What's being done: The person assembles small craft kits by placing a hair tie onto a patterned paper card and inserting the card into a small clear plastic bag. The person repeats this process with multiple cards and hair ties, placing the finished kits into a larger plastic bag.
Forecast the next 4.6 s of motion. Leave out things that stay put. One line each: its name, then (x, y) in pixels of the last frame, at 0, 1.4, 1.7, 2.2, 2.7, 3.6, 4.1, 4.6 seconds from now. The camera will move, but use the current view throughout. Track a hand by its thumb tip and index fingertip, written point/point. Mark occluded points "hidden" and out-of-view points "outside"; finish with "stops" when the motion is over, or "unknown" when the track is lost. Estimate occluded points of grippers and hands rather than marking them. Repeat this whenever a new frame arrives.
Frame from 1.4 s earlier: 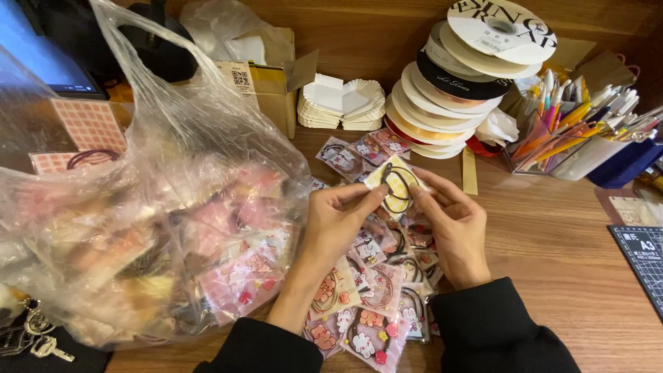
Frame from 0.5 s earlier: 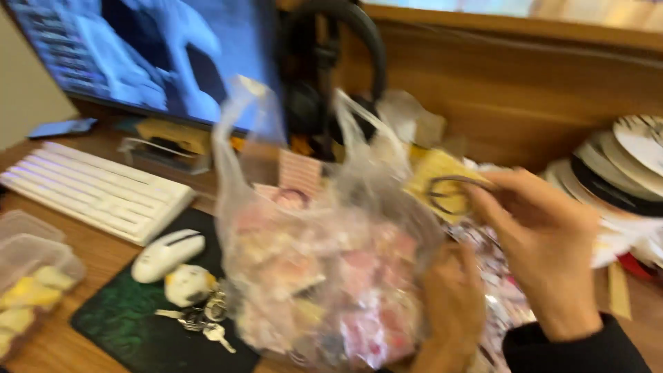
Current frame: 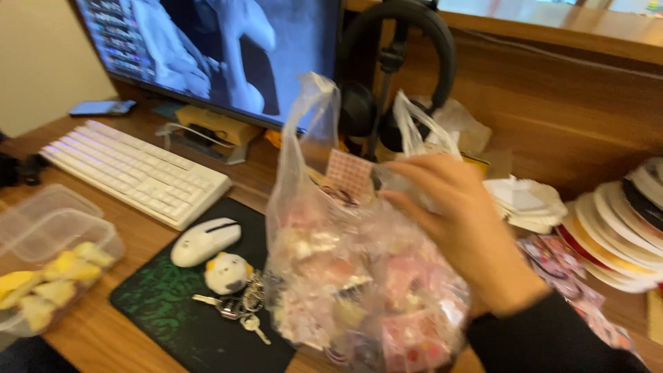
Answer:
yellow gingham card packet: hidden (567, 315) (556, 310) (565, 323) (569, 327) (579, 326) (588, 329) (590, 336)
left hand: (493, 290)/(485, 279) (598, 350)/(573, 314) (573, 326)/(557, 311) (601, 338)/(583, 339) (602, 344)/(584, 360) (601, 342)/(581, 364) (606, 350)/(606, 365) (591, 348)/(599, 339)
right hand: (384, 201)/(386, 166) (583, 331)/(583, 323) (594, 331)/(644, 302) (581, 336)/(585, 319) (582, 338)/(584, 329) (585, 330)/(588, 326) (599, 331)/(602, 327) (611, 332)/(616, 328)

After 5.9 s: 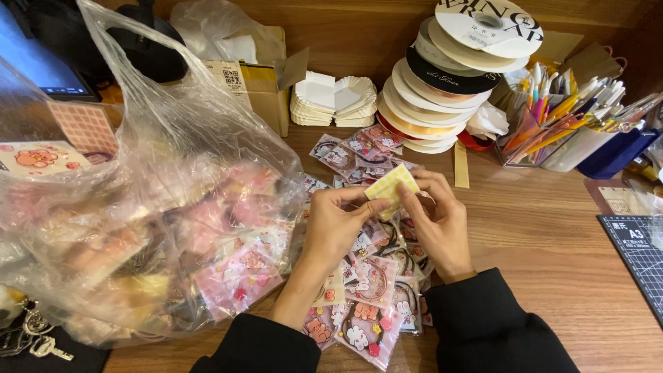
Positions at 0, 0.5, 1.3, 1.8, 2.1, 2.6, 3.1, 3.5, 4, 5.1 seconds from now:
yellow gingham card packet: (393, 190) (390, 184) (396, 187) (405, 196) (406, 196) (404, 197) (386, 207) (386, 204) (385, 205) (375, 194)
blue hair ties: hidden (466, 185) (446, 225) (437, 232) (436, 233) (434, 231) (418, 240) (421, 239) (419, 239) (396, 203)
left hand: (389, 199)/(383, 191) (382, 202)/(377, 190) (389, 201)/(391, 199) (394, 209)/(394, 203) (395, 208)/(395, 200) (394, 206)/(393, 200) (393, 193)/(388, 195) (388, 190)/(388, 189) (394, 203)/(387, 187) (394, 189)/(385, 180)
right hand: (401, 189)/(398, 187) (465, 179)/(469, 176) (448, 166)/(424, 180) (417, 174)/(412, 183) (411, 179)/(406, 183) (408, 178)/(405, 189) (391, 195)/(386, 198) (397, 189)/(392, 195) (396, 192)/(391, 196) (402, 184)/(398, 180)

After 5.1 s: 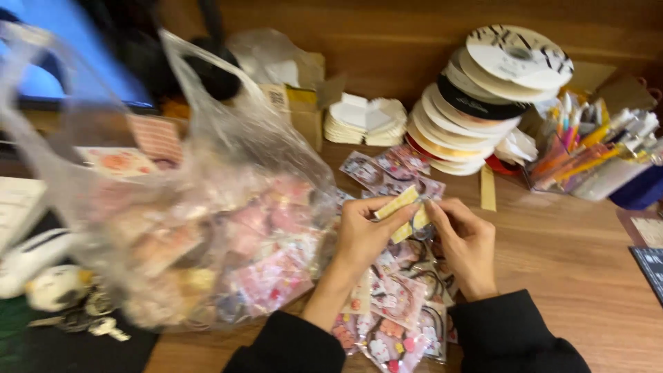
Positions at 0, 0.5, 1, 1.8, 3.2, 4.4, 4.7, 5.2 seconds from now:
yellow gingham card packet: (402, 212) (233, 100) (131, 178) stops
blue hair ties: (421, 223) (264, 103) (212, 133) (148, 168) stops
yellow gingham card packet: hidden hidden hidden hidden hidden (412, 204) (396, 190) (394, 201)
pile of cartoon hair tie packets: (396, 269) (396, 269) (396, 269) (402, 248) (404, 236) stops
left hand: (421, 209)/(413, 200) (224, 149)/(317, 127) (320, 197)/(338, 203) (406, 238)/(391, 216) (398, 215)/(396, 193) (421, 218)/(414, 196) (399, 203)/(380, 179) (403, 201)/(396, 197)
right hand: (428, 205)/(425, 201) (253, 55)/(249, 54) (138, 153)/(120, 126) (394, 276)/(407, 222) (406, 220)/(406, 213) (423, 198)/(430, 184) (406, 209)/(413, 199) (401, 215)/(409, 192)

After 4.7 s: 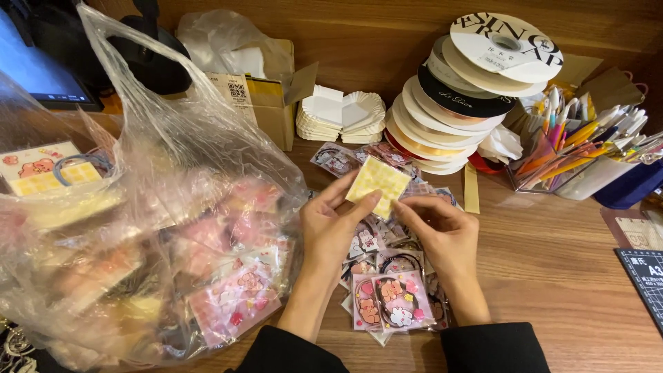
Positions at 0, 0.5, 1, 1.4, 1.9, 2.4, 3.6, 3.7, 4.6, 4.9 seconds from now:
yellow gingham card packet: (378, 186) (376, 200) (385, 195) (387, 196) (383, 190) (380, 196) (383, 195) (387, 197) (393, 200) (395, 198)
left hand: (381, 202)/(361, 174) (386, 199)/(378, 195) (398, 212)/(378, 178) (394, 211)/(379, 181) (389, 197)/(372, 181) (389, 201)/(372, 183) (390, 200)/(378, 183) (392, 203)/(382, 184) (389, 204)/(381, 192) (391, 205)/(382, 190)
right hand: (389, 208)/(397, 197) (384, 215)/(392, 189) (394, 209)/(399, 189) (404, 199)/(401, 189) (391, 204)/(397, 187) (401, 200)/(397, 194) (399, 203)/(396, 198) (400, 202)/(399, 197) (434, 196)/(432, 187) (433, 192)/(419, 181)

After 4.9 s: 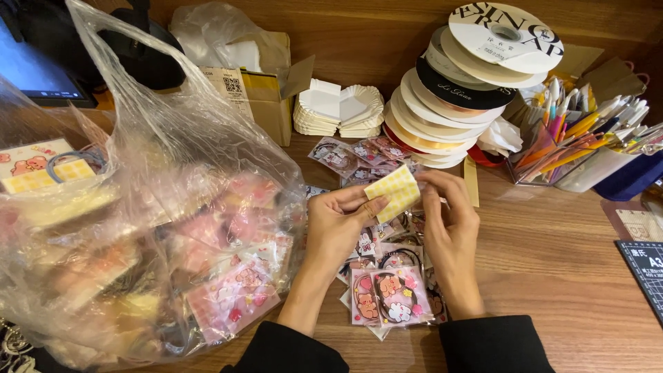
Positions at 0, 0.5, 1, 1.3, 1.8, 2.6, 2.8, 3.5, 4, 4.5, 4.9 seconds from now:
yellow gingham card packet: (393, 194) (392, 192) (394, 193) (382, 190) (398, 200) (404, 203) (405, 202) (397, 198) (386, 205) (386, 204) (391, 207)
beige hair ties: hidden hidden hidden (468, 193) (463, 197) (442, 214) (442, 213) (449, 213) (440, 214) (441, 212) (454, 215)
left hand: (389, 200)/(379, 186) (384, 197)/(378, 180) (387, 197)/(380, 180) (386, 205)/(370, 173) (395, 207)/(389, 193) (399, 207)/(396, 195) (401, 207)/(397, 195) (396, 197)/(393, 194) (389, 195)/(386, 197) (376, 181)/(380, 185) (389, 202)/(388, 188)
right hand: (431, 187)/(417, 176) (406, 190)/(406, 184) (399, 198)/(404, 201) (482, 182)/(478, 187) (438, 183)/(452, 198) (409, 192)/(408, 188) (406, 193)/(408, 188) (418, 189)/(413, 193) (405, 191)/(401, 193) (407, 191)/(404, 191) (475, 191)/(457, 159)

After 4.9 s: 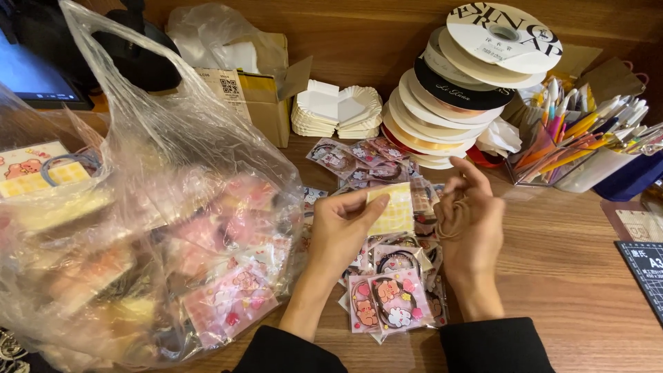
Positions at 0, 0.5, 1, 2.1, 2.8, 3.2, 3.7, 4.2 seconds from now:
yellow gingham card packet: (390, 209) (393, 216) (387, 204) (43, 102) (31, 180) stops
beige hair ties: (453, 218) (435, 208) (395, 208) outside hidden hidden hidden hidden
pile of cartoon hair tie packets: (387, 245) (387, 245) (387, 245) (387, 245) (367, 231) (369, 238) (382, 236) (385, 242)
left hand: (387, 205)/(386, 191) (403, 215)/(397, 194) (387, 204)/(382, 186) (273, 149)/(298, 140) (342, 217)/(346, 217) (367, 217)/(362, 192) (382, 217)/(350, 194) (397, 227)/(380, 195)
right hand: (474, 193)/(455, 161) (410, 189)/(427, 166) (396, 195)/(410, 177) (8, 82)/outside (387, 222)/(389, 213) (382, 217)/(392, 195) (401, 210)/(417, 187) (413, 208)/(437, 174)

